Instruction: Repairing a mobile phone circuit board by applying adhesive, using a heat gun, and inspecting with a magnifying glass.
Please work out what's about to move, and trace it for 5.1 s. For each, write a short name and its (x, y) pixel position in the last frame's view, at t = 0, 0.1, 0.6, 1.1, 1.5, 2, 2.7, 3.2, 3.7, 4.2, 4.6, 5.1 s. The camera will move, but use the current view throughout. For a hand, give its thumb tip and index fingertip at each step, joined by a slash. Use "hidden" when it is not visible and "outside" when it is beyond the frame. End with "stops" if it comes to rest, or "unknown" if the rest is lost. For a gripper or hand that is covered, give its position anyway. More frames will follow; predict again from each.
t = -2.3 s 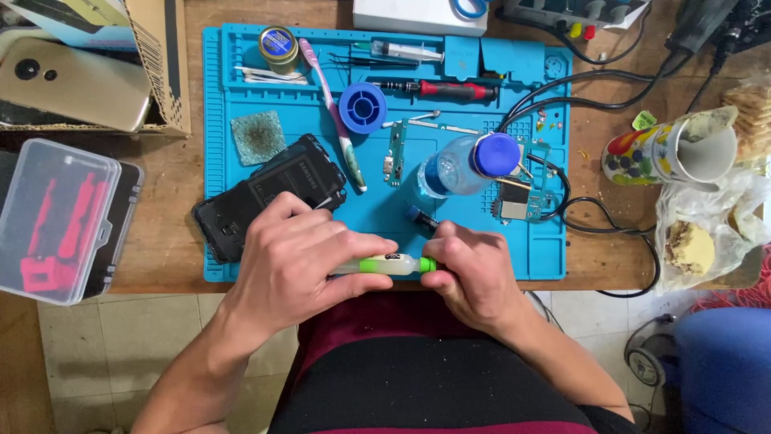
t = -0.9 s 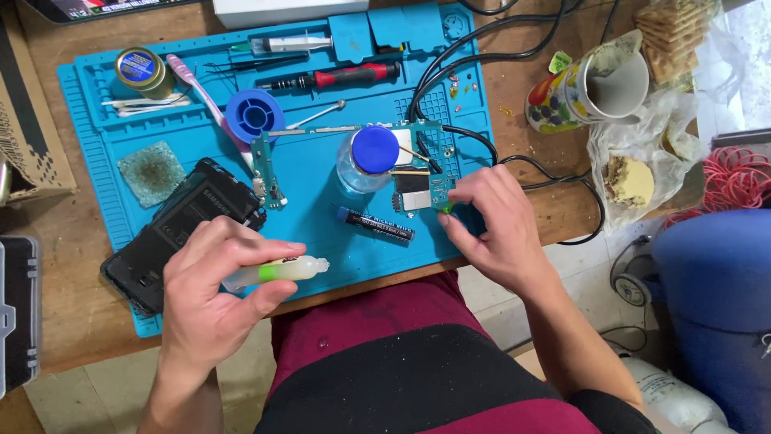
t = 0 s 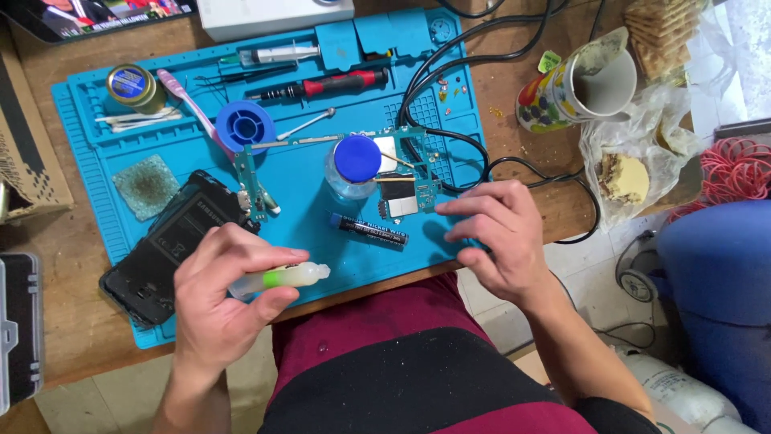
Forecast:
flux syringe with green label: (279, 278) (286, 277) (289, 276) (283, 278) (299, 293) (314, 316) (402, 342) (430, 336) (421, 317) (478, 293) (518, 262) (457, 259)
pink and white toothbrush: (207, 125) (207, 125) (207, 125) (207, 125) (207, 125) (207, 125) (205, 127) (221, 152) (196, 151) (111, 341) (354, 326) (357, 289)
left hand: (292, 292)/(299, 259) (293, 291)/(307, 256) (295, 291)/(311, 261) (288, 290)/(305, 262) (282, 308)/(315, 283) (315, 347)/(313, 303) (255, 207)/(271, 220) (266, 232)/(275, 245) (248, 217)/(248, 233) outside (383, 332)/(377, 334) (372, 299)/(367, 276)
right hand: (463, 261)/(452, 240) (448, 271)/(431, 217) (407, 278)/(421, 224) (393, 261)/(412, 216) (445, 279)/(443, 194) (316, 329)/(321, 290) (370, 379)/(367, 333) (407, 370)/(381, 321) (395, 351)/(377, 304) (456, 316)/(433, 269) (518, 292)/(462, 258) (453, 284)/(411, 255)

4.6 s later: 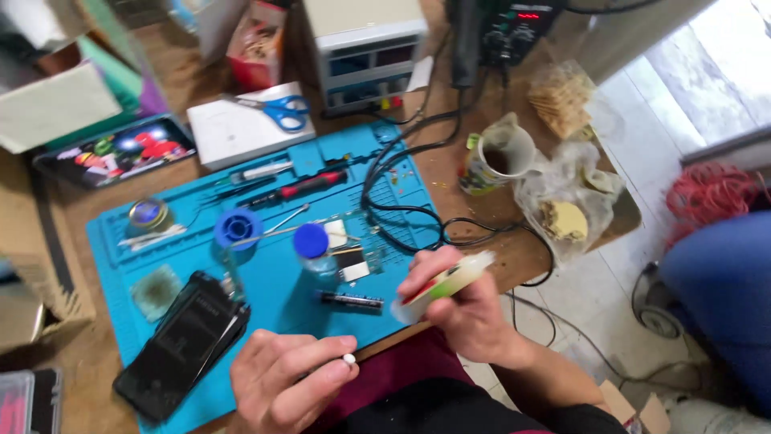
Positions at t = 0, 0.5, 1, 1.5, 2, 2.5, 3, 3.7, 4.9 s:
flux syringe with green label: (443, 286) (403, 294) (407, 319) (401, 321) (404, 317) (389, 326) (384, 329) (387, 333) (450, 274)
pink and white toothbrush: (328, 365) (335, 339) (344, 347) (347, 345) (346, 342) (340, 359) (337, 361) (336, 360) (325, 320)
left hand: (351, 366)/(344, 365) (346, 344)/(339, 324) (364, 346)/(344, 338) (358, 345)/(362, 322) (350, 342)/(362, 337) (345, 364)/(357, 361) (342, 366)/(354, 362) (344, 363)/(355, 361) (331, 315)/(322, 310)
right hand: (440, 308)/(406, 292) (398, 313)/(369, 298) (395, 341)/(370, 323) (391, 342)/(368, 324) (395, 337)/(372, 319) (381, 351)/(358, 329) (375, 352)/(356, 330) (373, 360)/(354, 334) (439, 294)/(456, 254)

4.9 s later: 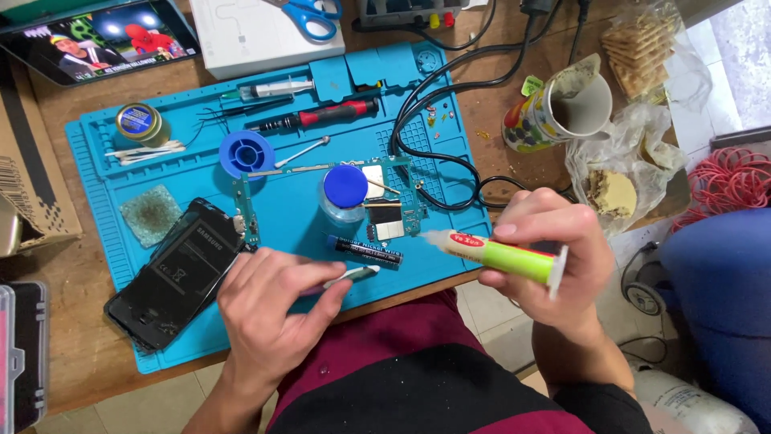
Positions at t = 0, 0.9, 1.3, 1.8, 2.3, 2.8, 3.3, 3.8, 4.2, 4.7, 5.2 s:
flux syringe with green label: (500, 256) (460, 253) (455, 257) (453, 256) (461, 252) (467, 248) (462, 240) (452, 245) (453, 254) (454, 259) (457, 265)
pink and white toothbrush: (337, 280) (235, 301) stops
left hand: (350, 280)/(339, 273) (371, 246)/(353, 230) (370, 245)/(352, 230) (371, 247)/(355, 229) (367, 245)/(354, 231) (369, 246)/(359, 230) (371, 243)/(358, 229) stops
right hand: (483, 276)/(511, 233) (462, 261)/(465, 238) (454, 262)/(456, 243) (453, 273)/(455, 240) (458, 270)/(469, 228) (466, 266)/(486, 221) (459, 256)/(479, 215) (449, 262)/(467, 220) (449, 272)/(469, 230) (443, 276)/(468, 234) (443, 282)/(472, 239)

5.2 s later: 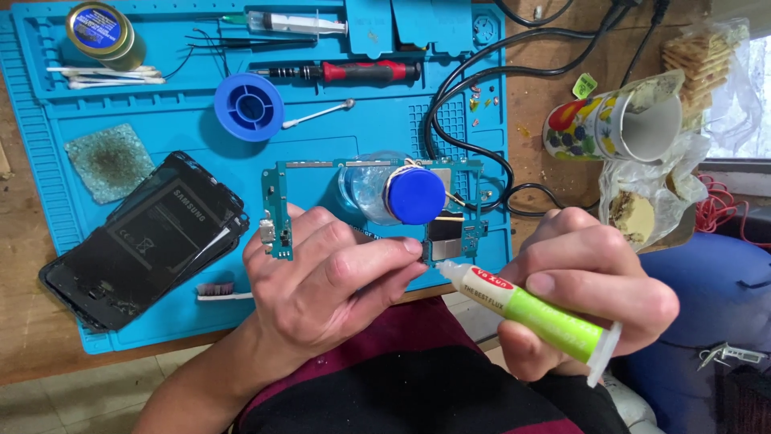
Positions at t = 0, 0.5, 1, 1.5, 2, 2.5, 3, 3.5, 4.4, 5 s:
flux syringe with green label: (530, 313) (533, 317) (532, 307) (544, 310) (526, 301) (538, 295) (465, 292) (417, 279) (431, 305) (438, 310)
left hand: (428, 269)/(415, 246) (429, 269)/(414, 245) (427, 271)/(415, 248) (427, 267)/(416, 245) (426, 267)/(415, 245) (421, 261)/(413, 246) (414, 250)/(420, 232) (420, 264)/(423, 241) (420, 256)/(414, 240) (421, 257)/(414, 241)
right hand: (509, 330)/(554, 286) (515, 335)/(560, 291) (515, 329)/(545, 281) (533, 329)/(573, 282) (512, 328)/(534, 276) (545, 317)/(575, 277) (470, 309)/(481, 274) (423, 293)/(421, 249) (452, 322)/(428, 294) (459, 326)/(435, 299)

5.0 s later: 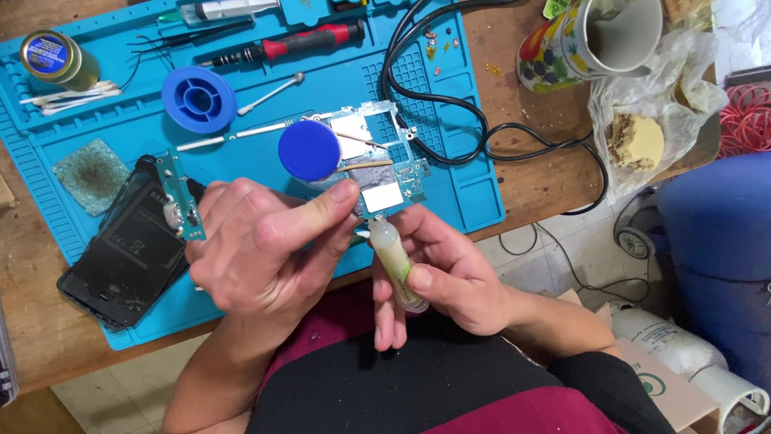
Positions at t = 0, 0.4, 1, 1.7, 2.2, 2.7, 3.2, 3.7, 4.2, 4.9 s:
flux syringe with green label: (396, 263) (397, 263) (398, 262) (399, 263) (398, 261) (399, 261) (470, 227) (486, 198) (477, 207) (370, 308)
left hand: (352, 209)/(342, 194) (353, 208)/(343, 193) (353, 208)/(343, 193) (353, 212)/(344, 193) (352, 210)/(346, 196) (351, 209)/(344, 195) (352, 209)/(345, 188) (350, 206)/(329, 195) (349, 274)/(354, 254) (379, 309)/(378, 275)
right hand: (414, 274)/(397, 253) (416, 276)/(397, 252) (416, 271)/(398, 253) (417, 272)/(396, 252) (416, 269)/(394, 248) (417, 271)/(398, 250) (482, 239)/(462, 212) (492, 214)/(480, 181) (481, 232)/(481, 192) (369, 328)/(362, 290)

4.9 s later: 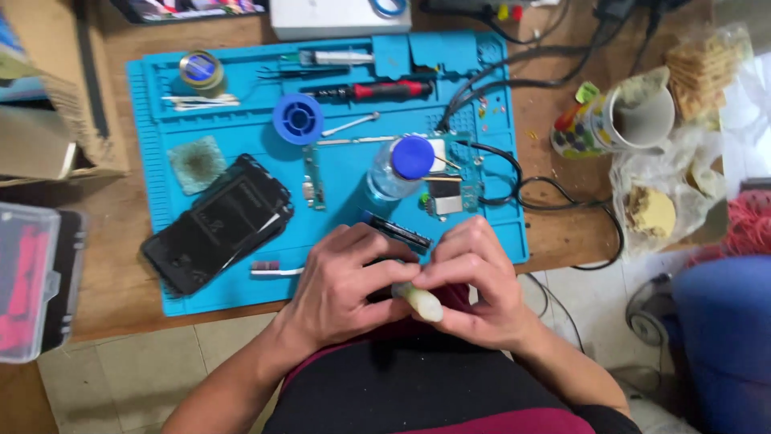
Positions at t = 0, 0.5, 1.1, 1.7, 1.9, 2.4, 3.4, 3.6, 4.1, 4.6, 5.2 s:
flux syringe with green label: (417, 299) (505, 219) (507, 188) (449, 193) (444, 195) (441, 196) (437, 203) (432, 198) (465, 242) (464, 241) (476, 264)
small green syringe cap: (425, 200) (425, 200) (425, 200) hidden hidden hidden hidden hidden (446, 239) (444, 240) (439, 245)
left hand: (424, 302)/(424, 275) (413, 245)/(411, 237) (408, 235)/(404, 215) (405, 240)/(390, 223) (404, 240)/(390, 223) (406, 240)/(396, 220) (407, 240)/(398, 221) (404, 244)/(401, 223) (408, 239)/(396, 231) (408, 234)/(398, 226) (426, 288)/(417, 238)
right hand: (417, 313)/(414, 281) (484, 224)/(490, 201) (487, 198)/(489, 178) (462, 190)/(469, 174) (465, 191)/(470, 179) (474, 208)/(452, 192) (434, 203)/(460, 199) (427, 207)/(453, 207) (448, 249)/(459, 234) (447, 250)/(458, 235) (456, 269)/(468, 247)

